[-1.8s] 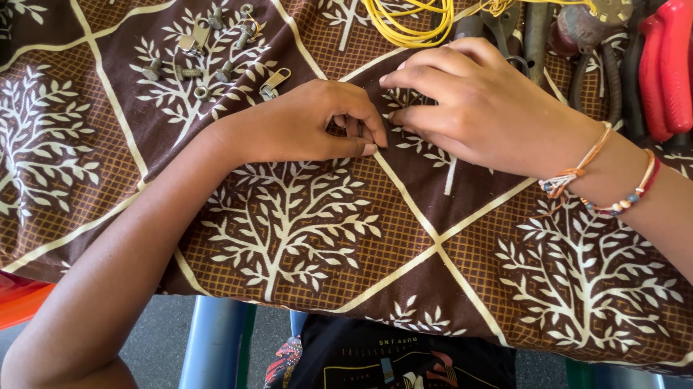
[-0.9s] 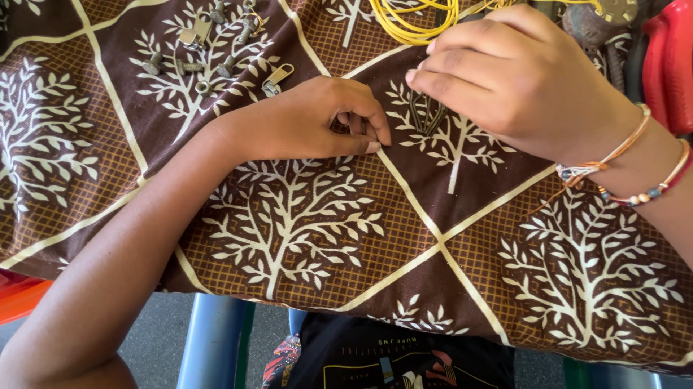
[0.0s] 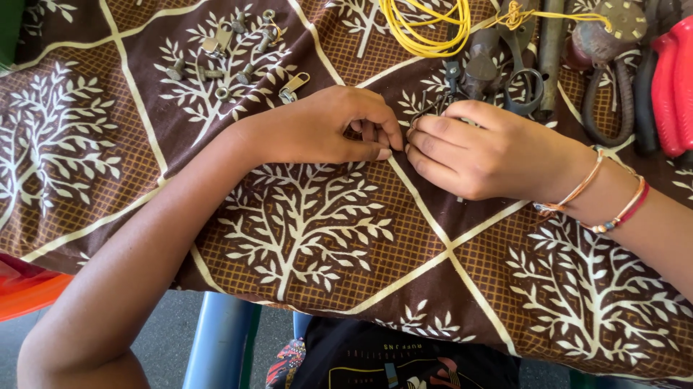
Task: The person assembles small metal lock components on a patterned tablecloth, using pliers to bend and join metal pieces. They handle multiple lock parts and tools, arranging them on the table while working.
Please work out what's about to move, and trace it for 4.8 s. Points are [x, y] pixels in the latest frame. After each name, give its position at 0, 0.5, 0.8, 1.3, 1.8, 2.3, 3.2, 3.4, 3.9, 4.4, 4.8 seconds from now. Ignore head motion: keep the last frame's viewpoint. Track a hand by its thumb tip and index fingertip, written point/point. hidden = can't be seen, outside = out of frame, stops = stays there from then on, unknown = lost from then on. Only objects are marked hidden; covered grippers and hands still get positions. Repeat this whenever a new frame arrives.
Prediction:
bunch of dark bent metal wires: [424, 115] [434, 124] [433, 123] [437, 124] [439, 127] [444, 131] stops
right hand: [435, 152]/[415, 140] [465, 111]/[439, 102] [462, 121]/[451, 114] [461, 113]/[442, 103] [460, 116]/[437, 104] [457, 115]/[438, 102] [449, 115]/[437, 102] [448, 116]/[439, 103] [444, 129]/[434, 116] [453, 116]/[441, 104] [447, 112]/[423, 99]

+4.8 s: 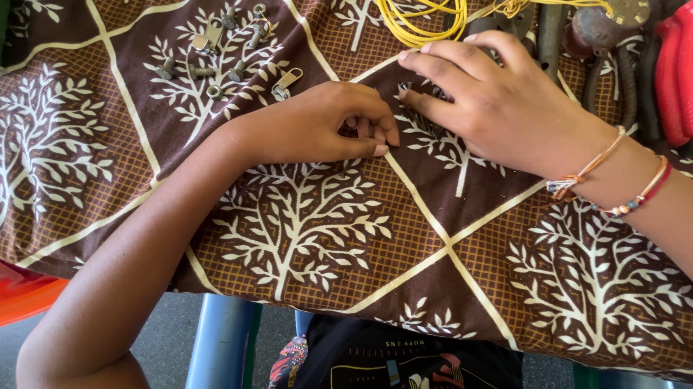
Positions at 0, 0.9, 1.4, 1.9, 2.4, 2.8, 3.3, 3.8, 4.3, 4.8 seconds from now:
thin curved metal wire: hidden [410, 95] [406, 85] [398, 82] [395, 88] [391, 72] [385, 80] stops
left hand: [383, 151]/[391, 142] [400, 127]/[384, 119] [397, 116]/[389, 91] [393, 111]/[383, 82] [387, 86]/[374, 76] [396, 91]/[379, 87] [394, 84]/[373, 102] [396, 88]/[377, 102] stops
right hand: [443, 106]/[419, 94] [419, 97]/[403, 77] [415, 92]/[401, 61] [411, 84]/[401, 56] [414, 86]/[398, 65] [410, 73]/[392, 21] [412, 80]/[402, 67] [424, 86]/[414, 75] [434, 85]/[423, 76] [432, 89]/[423, 80]

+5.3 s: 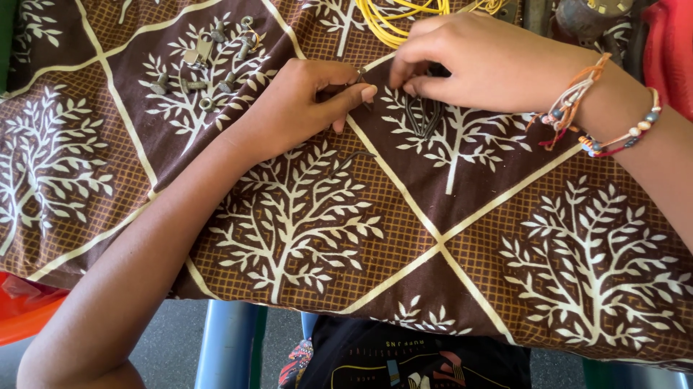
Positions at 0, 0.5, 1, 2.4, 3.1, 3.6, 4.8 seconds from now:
left hand: [372, 93]/[350, 107] [357, 107]/[360, 101] [370, 102]/[371, 80] [360, 100]/[372, 91] [360, 101]/[371, 91] [360, 101]/[369, 92] [366, 101]/[376, 92]
right hand: [409, 87]/[398, 78] [368, 110]/[360, 93] [387, 74]/[390, 59] [414, 85]/[403, 83] [423, 83]/[404, 92] [423, 94]/[403, 117] [413, 51]/[418, 37]

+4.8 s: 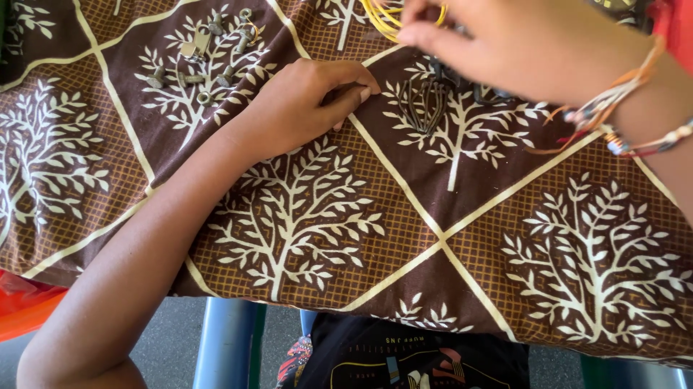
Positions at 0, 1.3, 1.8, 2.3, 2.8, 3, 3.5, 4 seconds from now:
thin dark metal pin: hidden [451, 85] [427, 88] [446, 92] [452, 94] [448, 102] [462, 94] [460, 99]
right hand: [411, 44]/[416, 30] [447, 61]/[438, 57] [435, 69]/[426, 63] [443, 76]/[437, 69] [448, 74]/[445, 70] [443, 78]/[442, 71] [465, 76]/[470, 63] [463, 81]/[473, 74]

